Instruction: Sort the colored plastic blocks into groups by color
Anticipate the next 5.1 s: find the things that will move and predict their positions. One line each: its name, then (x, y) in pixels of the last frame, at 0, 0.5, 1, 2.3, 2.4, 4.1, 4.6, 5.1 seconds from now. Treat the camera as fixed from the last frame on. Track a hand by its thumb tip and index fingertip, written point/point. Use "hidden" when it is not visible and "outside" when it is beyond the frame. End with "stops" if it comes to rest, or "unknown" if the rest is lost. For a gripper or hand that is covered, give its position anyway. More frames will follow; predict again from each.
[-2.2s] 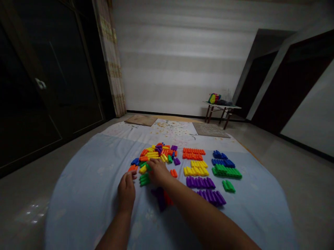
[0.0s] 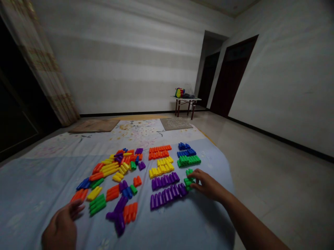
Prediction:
green plastic block: (188, 183) (194, 185) (193, 186) (191, 186) (191, 186) (196, 184) (198, 172) (199, 173)
right hand: (192, 186)/(187, 179) (197, 190)/(191, 181) (191, 196)/(186, 182) (184, 198)/(179, 182) (184, 199)/(180, 183) (198, 188)/(195, 178) (203, 177)/(194, 166) (178, 194)/(172, 183)

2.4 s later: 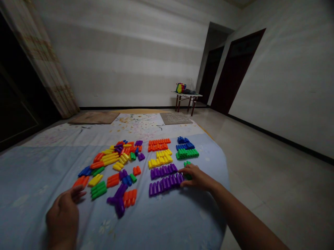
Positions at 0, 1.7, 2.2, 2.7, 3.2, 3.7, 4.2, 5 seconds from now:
green plastic block: (188, 176) (193, 174) (196, 164) stops
orange three-stud block: (130, 198) (130, 198) (130, 198) (130, 198) (130, 198) (130, 198) (130, 198) (124, 201)
right hand: (181, 188)/(177, 173) (194, 179)/(192, 170) (200, 168)/(191, 159) (175, 182)/(169, 173) (176, 188)/(168, 178) (167, 182)/(162, 177) (164, 194)/(156, 188) (119, 221)/(117, 200)

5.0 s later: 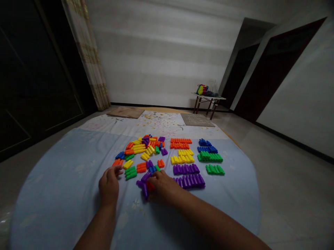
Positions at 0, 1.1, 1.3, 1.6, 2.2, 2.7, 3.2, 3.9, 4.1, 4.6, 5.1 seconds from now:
orange three-stud block: (151, 185) (142, 176) (143, 174) (143, 174) (167, 142) (173, 140) hidden hidden hidden (173, 140) (173, 140)
purple plastic block: (162, 139) (162, 139) (162, 139) (162, 139) (162, 139) (162, 139) (162, 139) (161, 140) (158, 146) (151, 167) (168, 162)
purple plastic block: (146, 192) (132, 180) stops
right hand: (147, 201)/(146, 183) (142, 176)/(142, 169) (140, 181)/(144, 168) (141, 180)/(146, 170) (169, 147)/(164, 138) (177, 142)/(172, 137) (168, 138)/(165, 133) (160, 138)/(161, 136) (159, 143)/(158, 142) (151, 163)/(150, 159) unknown

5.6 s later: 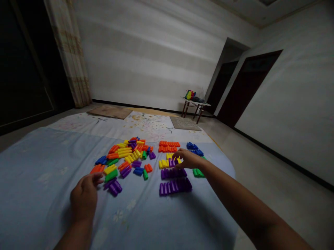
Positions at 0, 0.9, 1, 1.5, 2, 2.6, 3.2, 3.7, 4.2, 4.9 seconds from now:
purple plastic block: (173, 162) (165, 174) (165, 174) hidden hidden (164, 174) stops
orange two-stud block: (148, 168) (148, 168) (148, 168) (148, 168) (147, 171) (170, 143) (170, 144) stops
yellow plastic block: (136, 155) (136, 155) (136, 155) (136, 155) (136, 155) (136, 155) (136, 155) (136, 155) (135, 157) (145, 162)
purple plastic block: (136, 164) (136, 164) (136, 164) (136, 164) (136, 164) (136, 164) (136, 164) (136, 164) (136, 164) (148, 168)
right hand: (176, 169)/(173, 160) (169, 199)/(164, 181) (168, 198)/(164, 182) (152, 173)/(145, 166) (147, 178)/(143, 168) (170, 147)/(167, 140) (172, 146)/(168, 141) (166, 144)/(163, 141) (137, 157)/(139, 155) (151, 162)/(150, 157)

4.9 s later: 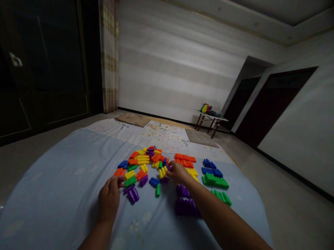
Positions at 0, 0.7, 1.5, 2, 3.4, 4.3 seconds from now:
yellow plastic block: (163, 172) (161, 175) (186, 163) (189, 169) stops
purple plastic block: (164, 179) (165, 180) (165, 182) (165, 182) (165, 184) (194, 185)
right hand: (168, 172)/(167, 168) (161, 177)/(158, 172) (186, 164)/(184, 163) (189, 171)/(186, 169) (162, 187)/(163, 178) (196, 190)/(191, 178)

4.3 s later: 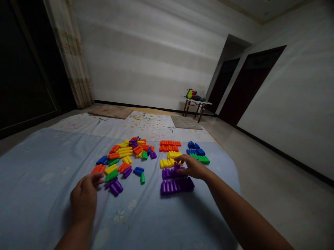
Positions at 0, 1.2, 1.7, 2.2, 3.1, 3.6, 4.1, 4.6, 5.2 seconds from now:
purple plastic block: (153, 155) (153, 155) (153, 156) (160, 163) (178, 181) hidden hidden hidden hidden
left hand: (92, 179)/(101, 176) (90, 179)/(100, 176) (91, 178)/(99, 176) (91, 178)/(101, 175) (91, 180)/(100, 176) (93, 178)/(102, 176) (123, 177)/(122, 171) (131, 176)/(129, 171) (135, 173)/(134, 169)
right hand: (178, 172)/(174, 162) (167, 185)/(162, 174) (158, 157)/(153, 155) unknown

